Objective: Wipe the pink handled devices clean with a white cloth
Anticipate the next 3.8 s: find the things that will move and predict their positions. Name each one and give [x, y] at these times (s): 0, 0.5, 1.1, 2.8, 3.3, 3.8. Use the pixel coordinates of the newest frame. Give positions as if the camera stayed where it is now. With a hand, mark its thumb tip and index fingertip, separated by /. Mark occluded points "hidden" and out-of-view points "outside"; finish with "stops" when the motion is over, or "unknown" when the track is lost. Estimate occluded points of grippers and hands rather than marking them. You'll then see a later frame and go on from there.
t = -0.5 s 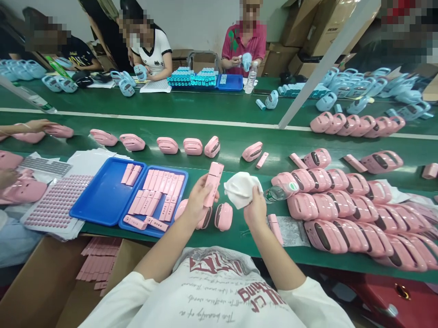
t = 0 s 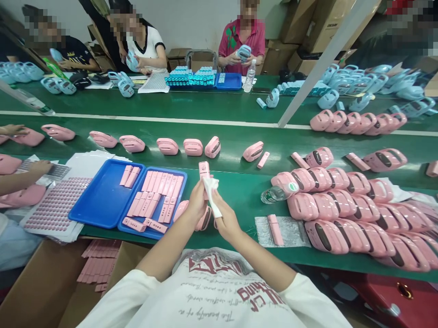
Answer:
white cloth: [212, 193] [270, 214] [289, 193] hidden [316, 198] [311, 181]
pink stick microphone: [205, 176] [223, 157] [242, 154] stops
pink handled speaker: [193, 148] [193, 148] [194, 147] [230, 185] [231, 185] [235, 193]
clear plastic bottle: [276, 193] [276, 193] [276, 193] hidden [289, 202] [286, 201]
left hand: [206, 176]/[212, 179] [224, 165]/[227, 160] [207, 148]/[210, 141] [234, 197]/[227, 174] [232, 186]/[230, 175] [226, 191]/[227, 188]
right hand: [213, 209]/[206, 196] [286, 214]/[277, 216] [284, 194]/[291, 186] unknown

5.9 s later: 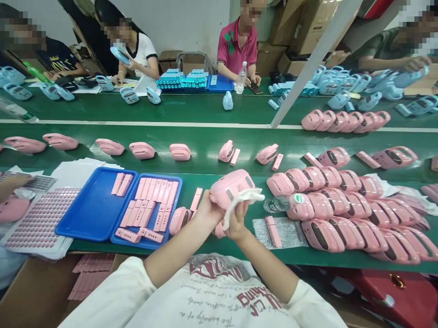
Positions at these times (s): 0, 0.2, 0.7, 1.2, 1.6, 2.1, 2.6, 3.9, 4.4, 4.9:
white cloth: [243, 200] [252, 185] [250, 190] [271, 206] [282, 213] [302, 210] [264, 187] [235, 189] [247, 198] [259, 205]
pink handled speaker: hidden [231, 193] [229, 206] [247, 212] [252, 214] [264, 211] [236, 199] [213, 189] [200, 152] [206, 153]
pink handled speaker: [180, 152] [180, 152] [180, 152] [188, 152] [244, 177] [266, 178] hidden [261, 183] stops
right hand: [226, 224]/[231, 206] [255, 197]/[243, 181] [236, 193]/[238, 190] [257, 205]/[259, 202] [264, 209]/[268, 205] [282, 202]/[285, 198] [263, 196]/[259, 184] [238, 193]/[233, 188] unknown

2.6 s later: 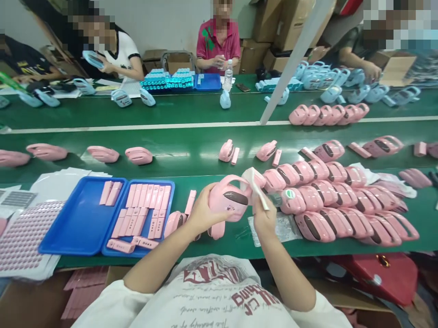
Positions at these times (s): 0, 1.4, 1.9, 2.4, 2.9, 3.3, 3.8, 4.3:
white cloth: [256, 185] [228, 190] [241, 197] [253, 203] [244, 204] [242, 204] [204, 190] [206, 209]
pink handled speaker: [229, 200] [205, 191] [191, 153] [199, 155] stops
pink stick microphone: hidden hidden hidden hidden [169, 196] [180, 201] [208, 214] hidden
left hand: [232, 213]/[219, 185] [203, 194]/[208, 195] [198, 162]/[186, 157] [188, 179]/[183, 173] [175, 200]/[174, 201] [174, 202]/[183, 199] [203, 201]/[215, 220] unknown
right hand: [255, 195]/[251, 183] [231, 193]/[226, 189] unknown

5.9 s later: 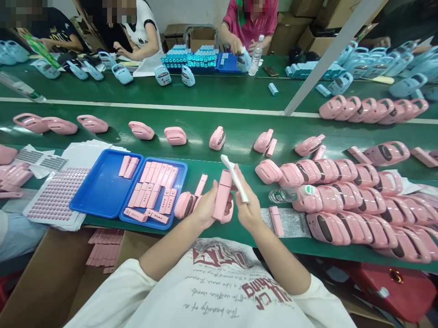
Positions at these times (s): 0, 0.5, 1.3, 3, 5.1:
white cloth: [232, 189] [244, 173] [313, 187] [330, 206] [244, 187]
pink handled speaker: [175, 136] [175, 136] [175, 136] [227, 179] hidden
clear plastic bottle: [287, 195] [287, 195] [287, 195] [302, 204] [283, 198]
pink stick microphone: [222, 194] [229, 197] [208, 156] [229, 144] [229, 144]
left hand: [216, 177]/[234, 188] [222, 179]/[233, 198] [210, 164]/[209, 164] [226, 178]/[230, 179] unknown

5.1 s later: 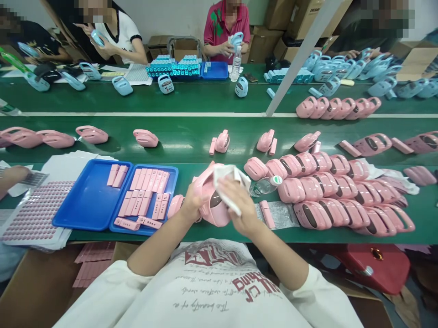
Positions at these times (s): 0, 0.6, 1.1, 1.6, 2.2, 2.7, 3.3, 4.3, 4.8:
white cloth: [230, 182] [246, 200] [245, 180] [221, 189] [239, 171] [236, 182] hidden hidden [244, 197]
pink handled speaker: hidden [225, 192] [229, 203] [222, 175] [223, 189] [214, 182] [212, 187] [191, 144] [195, 142]
right hand: [230, 208]/[217, 186] [241, 194]/[233, 190] [237, 170]/[236, 185] [223, 207]/[212, 193] [242, 178]/[233, 174] [222, 208]/[224, 190] unknown

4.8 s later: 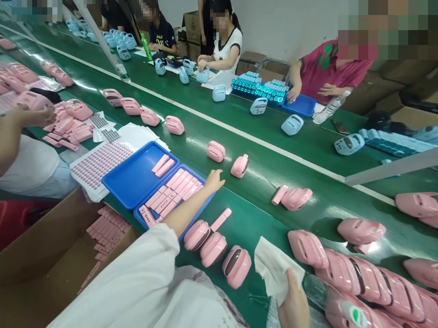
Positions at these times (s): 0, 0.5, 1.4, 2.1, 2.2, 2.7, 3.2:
white cloth: [275, 268] [270, 264] [284, 290] [278, 282] [278, 283] [277, 281] [301, 294]
pink stick microphone: hidden [199, 191] hidden hidden hidden [233, 214] [261, 271]
left hand: [224, 182]/[220, 171] [199, 196]/[195, 193] [237, 226]/[235, 223] [242, 230]/[241, 232] [238, 227]/[236, 228] [231, 218]/[230, 212] [258, 290]/[266, 255]
right hand: [287, 266]/[282, 261] [279, 268]/[274, 255] [299, 295]/[289, 276] [291, 284]/[278, 271] [290, 284]/[278, 271] [293, 287]/[281, 268] [327, 311]/[306, 276]

